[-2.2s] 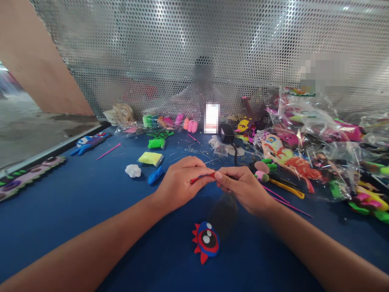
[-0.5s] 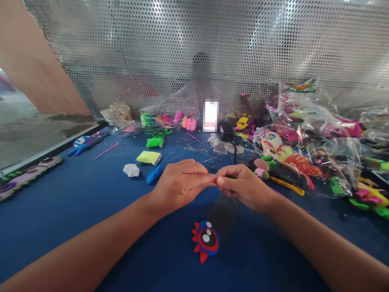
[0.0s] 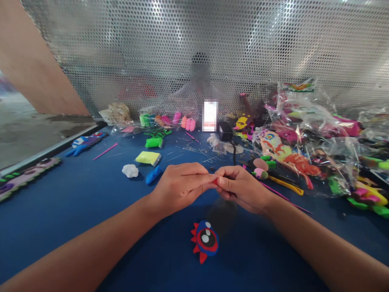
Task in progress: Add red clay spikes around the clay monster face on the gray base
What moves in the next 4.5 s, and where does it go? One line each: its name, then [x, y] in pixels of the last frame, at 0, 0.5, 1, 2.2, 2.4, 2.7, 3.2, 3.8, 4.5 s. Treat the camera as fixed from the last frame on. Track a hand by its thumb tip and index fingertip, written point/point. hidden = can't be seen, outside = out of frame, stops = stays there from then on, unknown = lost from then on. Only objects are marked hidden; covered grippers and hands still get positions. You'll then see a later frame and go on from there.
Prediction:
left hand: [213, 185]/[220, 181] [213, 185]/[218, 182] [213, 185]/[217, 183] [211, 182]/[216, 179] [211, 182]/[217, 177] [210, 181]/[216, 177] [209, 180]/[214, 175] [211, 181]/[215, 177] [212, 182]/[216, 179]
right hand: [216, 179]/[218, 187] [214, 180]/[215, 186] [214, 183]/[211, 186] [212, 179]/[210, 185] [212, 179]/[212, 186] [212, 176]/[217, 189] [214, 177]/[214, 184] stops

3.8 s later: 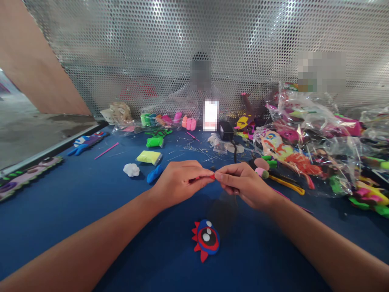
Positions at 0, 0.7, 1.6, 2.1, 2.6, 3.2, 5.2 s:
small red clay spike: [213, 176] [213, 178] [216, 181] [216, 180] [214, 178] [213, 189] [197, 212]
left hand: [211, 180]/[216, 176] [213, 181]/[217, 178] [214, 184]/[220, 181] [214, 184]/[220, 180] [213, 182]/[217, 177] [209, 191]/[214, 188] [196, 213]/[197, 217]
right hand: [215, 176]/[216, 183] [214, 179]/[214, 185] [216, 180]/[218, 186] [216, 180]/[217, 186] [215, 178]/[213, 185] [220, 165]/[216, 175] [223, 256]/[215, 239]

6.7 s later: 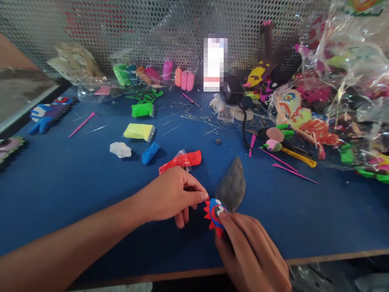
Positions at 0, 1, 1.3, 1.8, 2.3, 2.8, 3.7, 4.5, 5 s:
red and blue clay monster face on gray base: [226, 198] [226, 198] [226, 198] [226, 198] [226, 198] [226, 198] [226, 198] [223, 207] [225, 206]
left hand: [212, 196]/[208, 204] [211, 195]/[210, 201] [215, 193]/[203, 208] [217, 195]/[199, 215] [217, 195]/[201, 211] [215, 188]/[194, 204] [225, 223]/[212, 185] [196, 244]/[186, 212] [195, 244]/[185, 211]
right hand: [224, 230]/[221, 216] [224, 229]/[222, 218] [224, 230]/[221, 218] [224, 232]/[222, 220] [225, 232]/[222, 219] [216, 240]/[218, 220] [241, 218]/[221, 187] [244, 230]/[221, 203] [238, 215]/[218, 199]

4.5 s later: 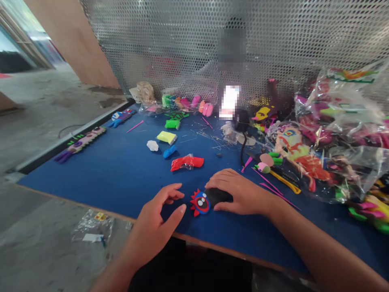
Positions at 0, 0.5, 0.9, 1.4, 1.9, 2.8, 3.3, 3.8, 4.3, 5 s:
red and blue clay monster face on gray base: [208, 200] [210, 197] [224, 165] [236, 154] [231, 159] [231, 165] [230, 164] [230, 168] [230, 170] [197, 176]
left hand: [182, 205]/[181, 187] [182, 203]/[181, 186] [208, 185]/[195, 150] [239, 150]/[235, 153] [233, 158]/[230, 160] [232, 155]/[230, 159] [231, 153]/[229, 161] [232, 156]/[230, 163] [234, 158]/[232, 164] [197, 171]/[197, 165]
right hand: [216, 212]/[206, 191] [214, 200]/[203, 185] [230, 173]/[235, 163] [248, 153]/[249, 147] [243, 152]/[245, 147] [237, 154]/[234, 158] [241, 153]/[235, 153] [246, 150]/[239, 152] [247, 149]/[240, 155] [224, 199]/[212, 186]

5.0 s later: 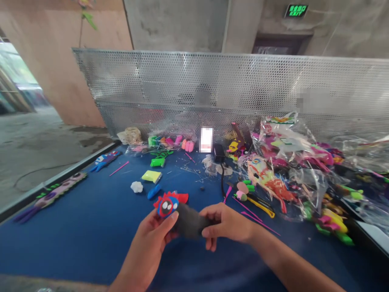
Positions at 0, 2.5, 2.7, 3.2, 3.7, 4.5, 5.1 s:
red and blue clay monster face on gray base: [181, 216] [184, 249] stops
red clay in plastic wrapper: [178, 198] [178, 198] [173, 206] [176, 200] [176, 197] [176, 202] [175, 198]
left hand: [179, 211]/[180, 204] outside [172, 212]/[173, 196] [184, 205]/[182, 202] [182, 199]/[183, 199] [185, 201]/[183, 207] [185, 200]/[186, 196]
right hand: [205, 236]/[195, 225] [182, 213]/[176, 212] [188, 202]/[185, 196] [185, 201]/[185, 200] [188, 195]/[186, 199] [189, 200]/[182, 202] [190, 194]/[185, 192]

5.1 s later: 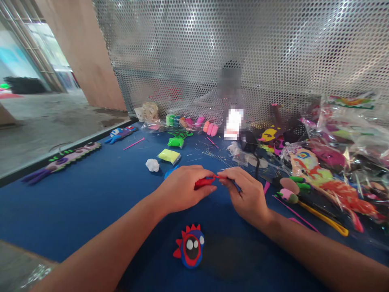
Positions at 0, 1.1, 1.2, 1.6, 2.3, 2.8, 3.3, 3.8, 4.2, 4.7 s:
red clay in plastic wrapper: [203, 182] [202, 184] [202, 182] [198, 180] [200, 191] [201, 199] stops
left hand: [216, 187]/[216, 182] [220, 189]/[215, 186] [219, 185]/[216, 187] [212, 181]/[211, 186] [219, 197]/[211, 188] [217, 187]/[225, 175] [215, 177]/[221, 174] [218, 179]/[221, 178] [217, 181]/[222, 178] [212, 180]/[219, 165]
right hand: [224, 179]/[217, 177] [222, 182]/[215, 179] [222, 183]/[217, 181] [223, 180]/[220, 181] [218, 182]/[221, 184] [216, 181]/[215, 177] [216, 182]/[214, 179] [218, 177]/[220, 188] [220, 178]/[219, 188] [223, 170]/[223, 182]

